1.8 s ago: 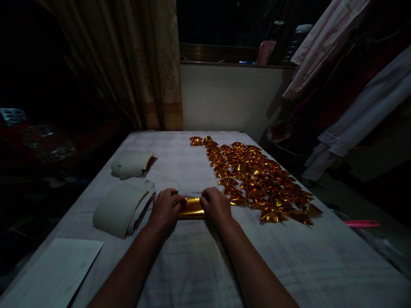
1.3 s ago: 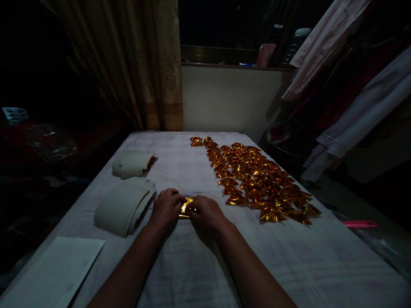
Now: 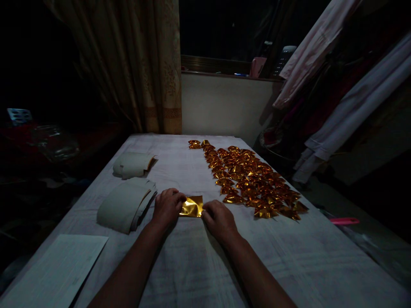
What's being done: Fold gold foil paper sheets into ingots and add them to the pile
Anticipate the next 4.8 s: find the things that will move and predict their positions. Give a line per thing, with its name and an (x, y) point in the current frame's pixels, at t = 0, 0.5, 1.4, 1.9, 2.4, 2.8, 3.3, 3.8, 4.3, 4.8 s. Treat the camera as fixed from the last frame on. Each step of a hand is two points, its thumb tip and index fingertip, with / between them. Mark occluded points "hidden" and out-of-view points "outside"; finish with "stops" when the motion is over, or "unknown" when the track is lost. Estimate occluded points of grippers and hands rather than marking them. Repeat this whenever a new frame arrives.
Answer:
large curled stack of grey-backed foil sheets: (125, 205) (125, 205) (125, 205) (125, 205) (125, 205) (123, 203) (122, 202) (113, 205) (120, 202) (120, 202)
left hand: (181, 202)/(185, 201) (184, 203)/(186, 201) (179, 213)/(182, 200) (173, 213)/(179, 201) (168, 206)/(173, 194) (145, 199)/(150, 186) (141, 194)/(146, 185) (132, 190)/(134, 184) (159, 197)/(157, 184) (184, 219)/(188, 206)
right hand: (204, 212)/(201, 210) (187, 227)/(191, 205) (188, 228)/(194, 205) unknown

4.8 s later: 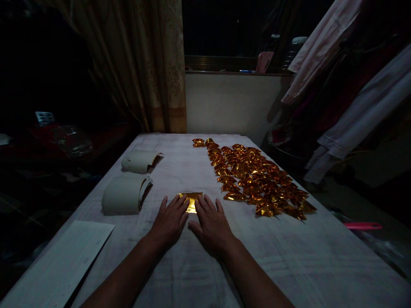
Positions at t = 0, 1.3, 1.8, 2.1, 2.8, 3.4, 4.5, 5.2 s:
gold foil paper sheet: (191, 203) (189, 202) (196, 202) (194, 203) (183, 201) (187, 203) stops
left hand: (185, 213)/(190, 201) (174, 224)/(179, 212) (195, 205)/(198, 195) (189, 207)/(189, 193) (179, 208)/(180, 195) (171, 207)/(175, 193) (182, 212)/(184, 200) (185, 213)/(186, 213)

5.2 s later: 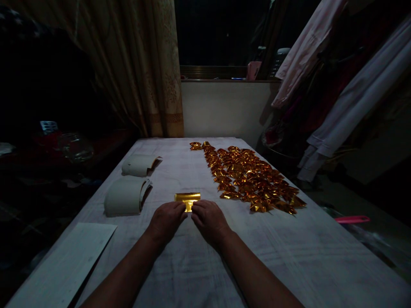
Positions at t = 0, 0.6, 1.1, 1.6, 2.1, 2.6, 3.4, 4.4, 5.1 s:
left hand: (184, 212)/(185, 213) (185, 210)/(183, 213) (178, 208)/(180, 208) (178, 209)/(178, 211) (178, 210)/(178, 212) (177, 211)/(178, 214) (177, 211)/(177, 211) (192, 223)/(196, 212) (188, 225)/(190, 211)
right hand: (193, 214)/(190, 212) (194, 210)/(190, 209) (197, 208)/(195, 209) (200, 208)/(201, 212) stops

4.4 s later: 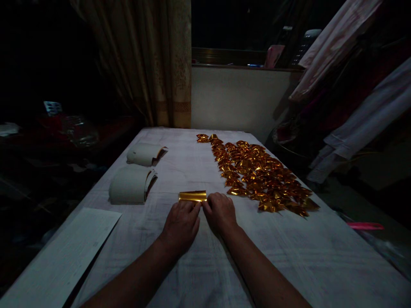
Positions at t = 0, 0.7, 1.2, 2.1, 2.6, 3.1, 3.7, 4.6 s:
left hand: (197, 216)/(202, 205) (193, 218)/(195, 204) (182, 217)/(184, 205) (181, 217)/(185, 204) (195, 217)/(199, 205) (179, 216)/(184, 206) (180, 203)/(177, 198) (183, 197)/(180, 201)
right hand: (205, 200)/(208, 204) (205, 201)/(208, 204) (207, 200)/(208, 202) (202, 217)/(204, 199) (201, 217)/(203, 200) (202, 217)/(204, 200) (206, 201)/(205, 193) (209, 199)/(207, 201)

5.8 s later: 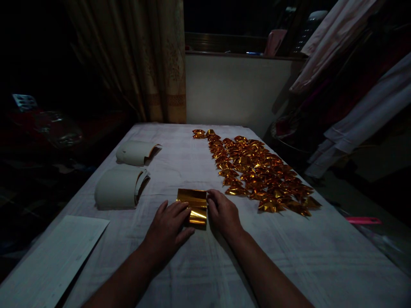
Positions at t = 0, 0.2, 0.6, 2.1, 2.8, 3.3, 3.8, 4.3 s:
left hand: (190, 228)/(192, 211) (188, 224)/(193, 213) (185, 220)/(193, 214) (186, 220)/(188, 205) (184, 220)/(191, 219) (176, 219)/(184, 214) (180, 217)/(177, 220) (180, 213)/(174, 219)
right hand: (210, 200)/(205, 192) (212, 203)/(201, 192) (211, 203)/(200, 194) (199, 208)/(199, 208) (202, 210)/(195, 198) (198, 218)/(195, 214) (202, 214)/(201, 215) (202, 211)/(204, 215)

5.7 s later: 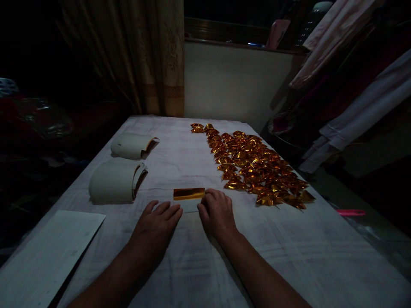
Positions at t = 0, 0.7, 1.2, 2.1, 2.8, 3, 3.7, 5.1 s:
gold foil paper sheet: (189, 199) (189, 200) (189, 200) (187, 181) (190, 184) (191, 184) (187, 190) (182, 186)
left hand: (168, 219)/(185, 212) (164, 219)/(176, 214) (176, 212)/(175, 206) (177, 176)/(176, 168) (189, 200)/(191, 187) (189, 200)/(190, 187) (181, 205)/(185, 198) (191, 212)/(194, 196)
right hand: (199, 204)/(201, 204) (204, 206)/(204, 192) (201, 210)/(202, 202) (198, 172)/(199, 175) (204, 181)/(199, 173) (207, 193)/(197, 183) (196, 199)/(192, 200) (194, 189)/(196, 193)

